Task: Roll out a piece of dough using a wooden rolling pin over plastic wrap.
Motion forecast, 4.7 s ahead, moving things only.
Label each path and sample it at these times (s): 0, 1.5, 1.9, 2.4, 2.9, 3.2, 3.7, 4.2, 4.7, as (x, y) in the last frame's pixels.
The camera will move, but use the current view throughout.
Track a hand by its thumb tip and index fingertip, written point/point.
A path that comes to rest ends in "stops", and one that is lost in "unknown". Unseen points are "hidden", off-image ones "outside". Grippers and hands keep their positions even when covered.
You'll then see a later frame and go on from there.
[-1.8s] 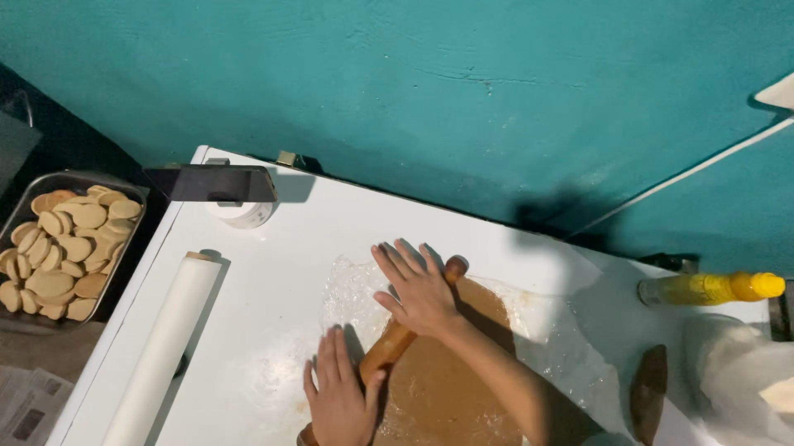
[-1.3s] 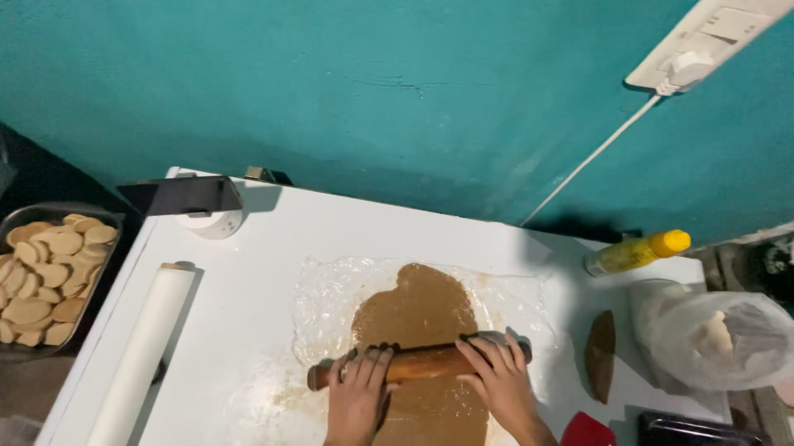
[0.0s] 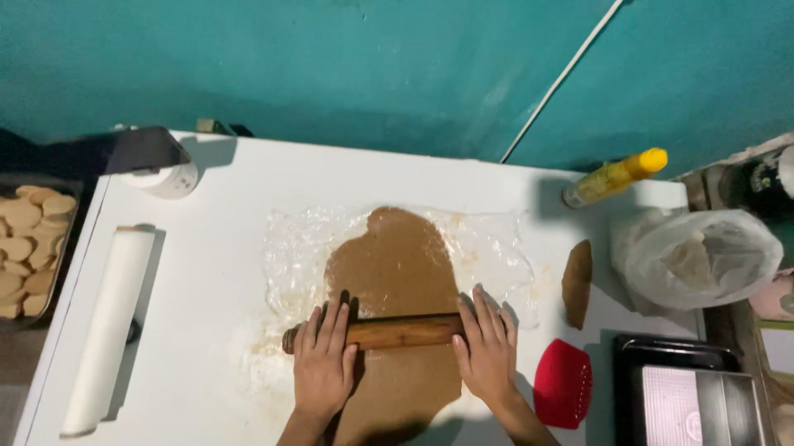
wooden rolling pin: (399, 332) (444, 378) (406, 216) (392, 208) (350, 407) outside (237, 303) (125, 425) outside
left hand: (350, 344)/(339, 307) (380, 363)/(363, 319) (380, 227)/(362, 193) (387, 217)/(375, 180) (363, 376)/(341, 333) (316, 377)/(304, 337) (313, 240)/(293, 207) (310, 351)/(289, 311) (320, 367)/(298, 324)
right hand: (457, 336)/(462, 303) (458, 370)/(475, 327) (461, 242)/(477, 214) (457, 227)/(475, 198) (438, 364)/(447, 328) (415, 379)/(422, 342) (411, 251)/(430, 219) (382, 371)/(409, 320) (385, 374)/(400, 329)

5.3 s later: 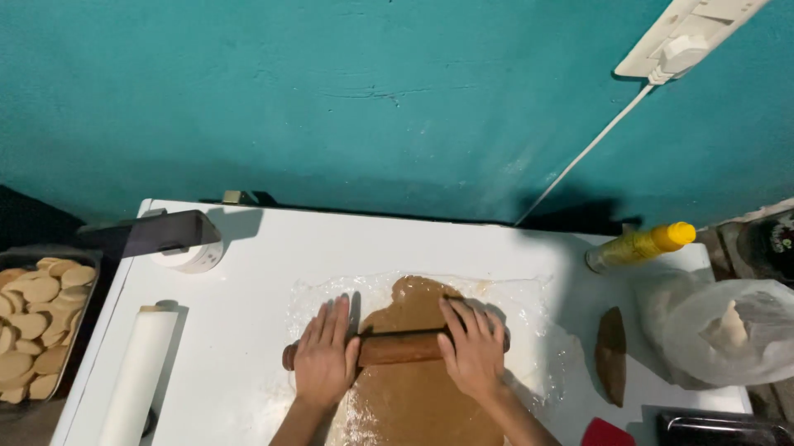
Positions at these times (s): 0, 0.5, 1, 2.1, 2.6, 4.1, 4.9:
wooden rolling pin: (398, 348) (456, 276) (322, 388) outside stops
clear plastic wrap sheet: (422, 353) (422, 353) (422, 353) (404, 362) (432, 316) outside outside
left hand: (358, 336)/(344, 302) (365, 352)/(341, 310) (300, 427)/(259, 420) (327, 407)/(329, 399) (260, 408)/(259, 401) outside outside/(307, 445)
right hand: (442, 333)/(447, 299) (434, 341)/(455, 299) (538, 385)/(573, 365) (507, 246)/(513, 256) (657, 288)/(662, 285) outside/(469, 437) outside/(512, 423)

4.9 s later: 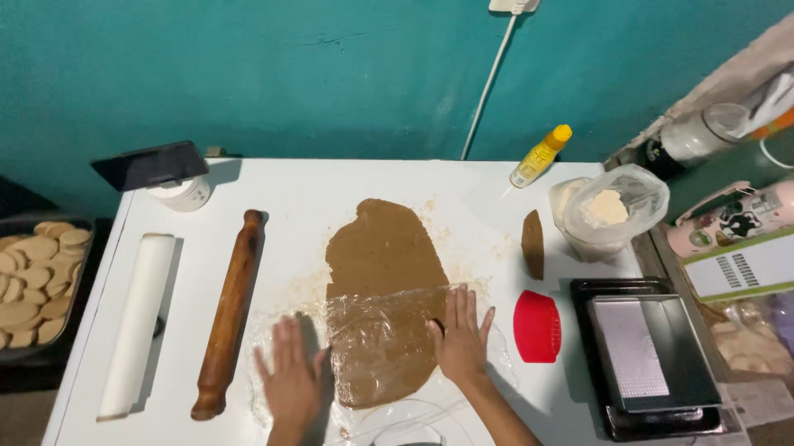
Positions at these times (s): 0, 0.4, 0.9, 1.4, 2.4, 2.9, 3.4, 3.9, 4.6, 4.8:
wooden rolling pin: (231, 313) (261, 284) (375, 360) (447, 346) (446, 345) (460, 338) (463, 332) (466, 328) (368, 334) (358, 336)
clear plastic wrap sheet: (378, 357) (400, 357) stops
left hand: (322, 347)/(289, 319) (252, 341)/(228, 316) (349, 308)/(380, 314) (474, 301)/(498, 276) (443, 326)/(466, 291) (463, 311)/(487, 286) (469, 291)/(484, 265) (490, 284)/(507, 258) (375, 298)/(397, 280) (349, 298)/(372, 277)
right hand: (431, 325)/(452, 293) (375, 359)/(403, 325) (368, 438)/(404, 413) (487, 387)/(531, 405) (431, 388)/(483, 396) (463, 378)/(509, 383) (449, 365)/(495, 367) (464, 356)/(517, 363) (321, 372)/(389, 371) (295, 382)/(356, 373)

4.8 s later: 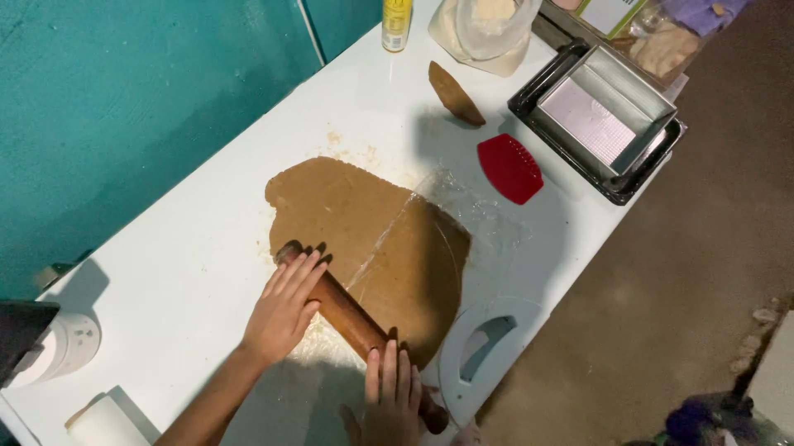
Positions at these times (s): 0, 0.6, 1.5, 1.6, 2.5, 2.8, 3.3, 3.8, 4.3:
wooden rolling pin: (356, 330) (418, 298) (455, 232) (451, 233) (373, 322) (349, 341) (318, 354) (217, 298) (194, 316)
clear plastic wrap sheet: (397, 300) (397, 300) (397, 300) (397, 300) (397, 300) (397, 300) (397, 300) (397, 300) (397, 283)
left hand: (318, 299)/(321, 261) (364, 286)/(377, 253) (446, 137)/(441, 101) (441, 147)/(438, 110) (347, 285)/(351, 247) (308, 331)/(311, 291) (278, 359)/(280, 325) (236, 339)/(201, 350) (228, 354)/(176, 364)
right hand: (337, 407)/(382, 352) (468, 341)/(458, 311) (513, 213)/(541, 196) (509, 222)/(541, 203) (348, 384)/(404, 327) (337, 435)/(367, 375) (384, 385)/(366, 354) (431, 235)/(442, 199) (424, 184)/(436, 175)

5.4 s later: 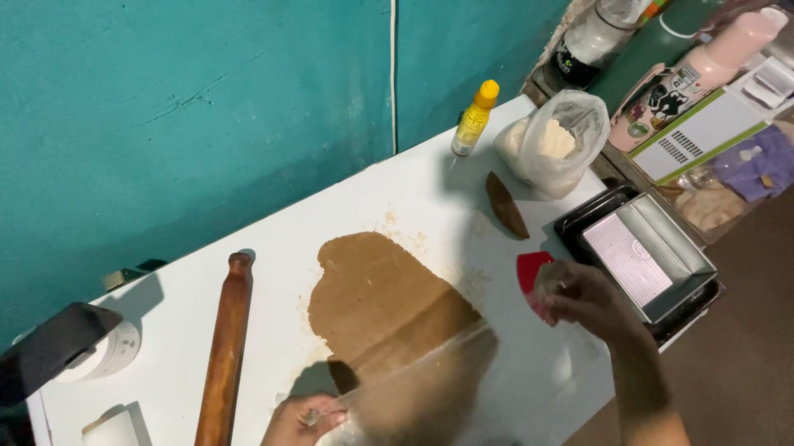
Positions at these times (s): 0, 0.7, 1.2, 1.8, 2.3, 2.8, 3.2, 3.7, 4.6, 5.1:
wooden rolling pin: (223, 363) (223, 363) (223, 363) (223, 363) (223, 363) (223, 356) (367, 358) (379, 292) (424, 337) (405, 369)
clear plastic wrap sheet: (440, 384) (403, 324) (384, 329) stops
left hand: (345, 421)/(344, 411) (293, 346)/(289, 340) (392, 364)/(366, 331) (381, 393)/(352, 365) (394, 429)/(382, 405) (246, 406)/(189, 404) (341, 401)/(315, 370) (362, 307)/(346, 277) (396, 359)/(369, 338) (382, 409)/(361, 379)
right hand: (548, 301)/(553, 297) (469, 228)/(474, 221) (386, 345)/(381, 310) (441, 322)/(452, 284) (465, 345)/(480, 310) (456, 374)/(479, 333) (419, 342)/(413, 298) (407, 266)/(395, 241) (461, 301)/(452, 269) (454, 348)/(441, 314)

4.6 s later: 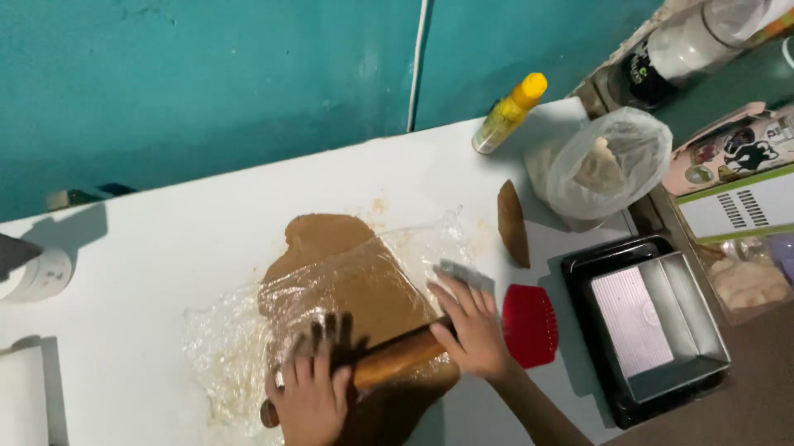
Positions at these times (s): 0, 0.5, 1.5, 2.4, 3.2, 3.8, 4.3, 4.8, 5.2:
wooden rolling pin: (387, 362) (357, 391) (309, 369) outside (338, 285) (355, 355) (378, 409) (385, 436) (306, 422)
left hand: (349, 380)/(326, 350) (324, 423)/(310, 387) (252, 395)/(245, 373) outside/(272, 425) (296, 293)/(280, 274) (296, 361)/(286, 339) (335, 433)/(310, 390) outside/(327, 440) outside
right hand: (437, 337)/(437, 297) (415, 387)/(411, 346) (351, 359)/(357, 315) outside/(380, 406) (362, 268)/(363, 234) (394, 322)/(403, 285) (405, 409)/(415, 348) (429, 442)/(425, 398) outside/(413, 416)

